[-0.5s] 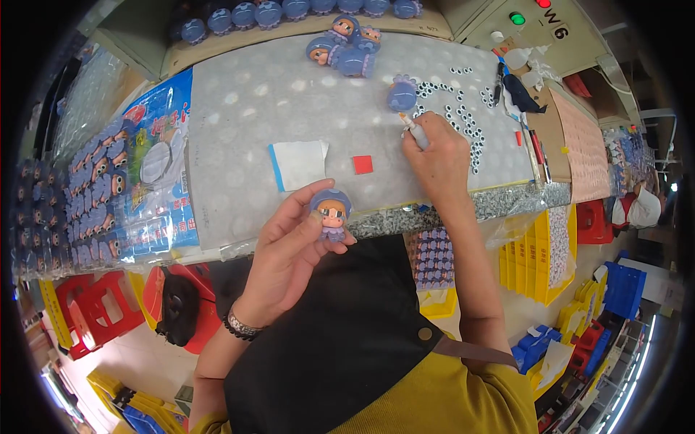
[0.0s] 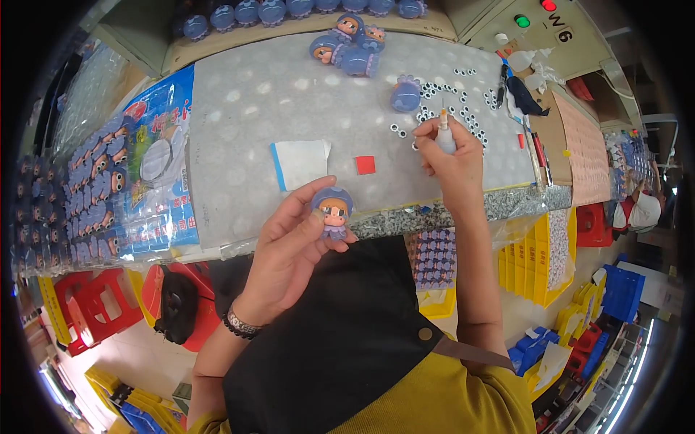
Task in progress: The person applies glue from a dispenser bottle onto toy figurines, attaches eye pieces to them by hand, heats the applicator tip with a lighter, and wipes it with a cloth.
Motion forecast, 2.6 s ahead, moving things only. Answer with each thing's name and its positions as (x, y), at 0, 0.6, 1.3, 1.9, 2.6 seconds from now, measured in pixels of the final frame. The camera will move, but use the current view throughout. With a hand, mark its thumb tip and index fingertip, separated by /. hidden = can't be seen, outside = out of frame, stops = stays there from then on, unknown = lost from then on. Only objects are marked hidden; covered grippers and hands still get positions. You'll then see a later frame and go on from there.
small glue bottle with needle tip: (445, 137) (420, 163) (390, 194) (391, 200) (390, 208)
black and white eye piece: (416, 145) (405, 167) (347, 208) stops
left hand: (317, 211)/(330, 182) (315, 208)/(327, 178) (345, 239)/(324, 174) (347, 244)/(327, 179) (350, 244)/(327, 179)
right hand: (420, 140)/(419, 131) (418, 167)/(414, 154) (351, 211)/(359, 205) (349, 214)/(360, 207) (358, 214)/(362, 209)

